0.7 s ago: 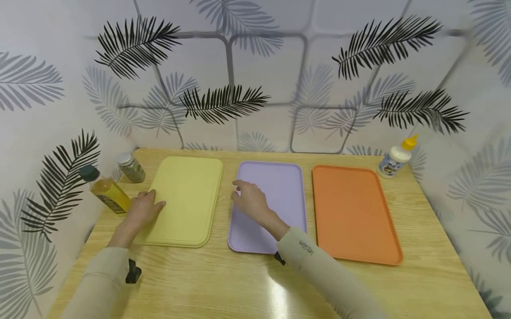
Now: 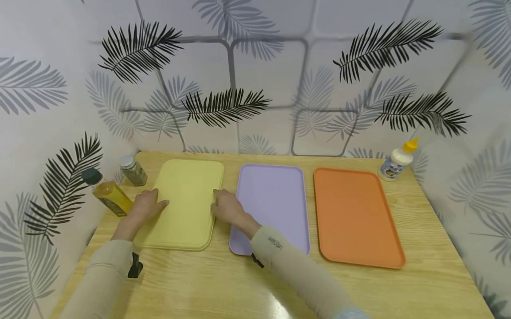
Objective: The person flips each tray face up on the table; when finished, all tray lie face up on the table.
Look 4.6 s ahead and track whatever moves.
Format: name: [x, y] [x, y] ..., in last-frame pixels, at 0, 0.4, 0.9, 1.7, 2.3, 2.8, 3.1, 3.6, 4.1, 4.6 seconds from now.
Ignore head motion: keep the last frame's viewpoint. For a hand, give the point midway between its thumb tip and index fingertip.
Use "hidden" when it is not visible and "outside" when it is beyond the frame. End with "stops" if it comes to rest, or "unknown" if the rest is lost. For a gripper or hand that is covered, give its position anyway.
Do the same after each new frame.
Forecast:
yellow tray: [183, 203] [183, 203] [182, 203] [183, 202] [183, 201] [186, 199] [188, 197] [190, 194] [191, 189] [197, 181]
left hand: [171, 193] [171, 192] [172, 193] [172, 191] [173, 197] [175, 217] [177, 226] [184, 228] [194, 224] [197, 220]
right hand: [218, 193] [215, 196] [216, 189] [221, 185] [221, 184] [222, 181] [222, 179] [221, 173] [217, 166] [210, 161]

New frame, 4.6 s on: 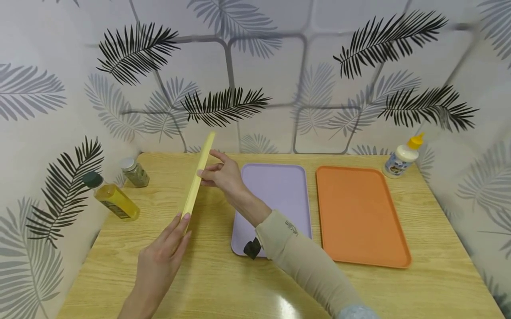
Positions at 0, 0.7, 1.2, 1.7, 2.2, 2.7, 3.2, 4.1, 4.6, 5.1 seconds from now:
yellow tray: [196, 182] [188, 193] [178, 194] [176, 199] [175, 203] [181, 203] [186, 209] [187, 213] [185, 210] [185, 208]
left hand: [197, 222] [181, 220] [160, 217] [145, 213] [135, 212] [144, 203] [154, 200] [161, 203] stops
right hand: [209, 162] [199, 158] [223, 197] [216, 204] [223, 202] [229, 200] [234, 202] [232, 203] [227, 198] [227, 196]

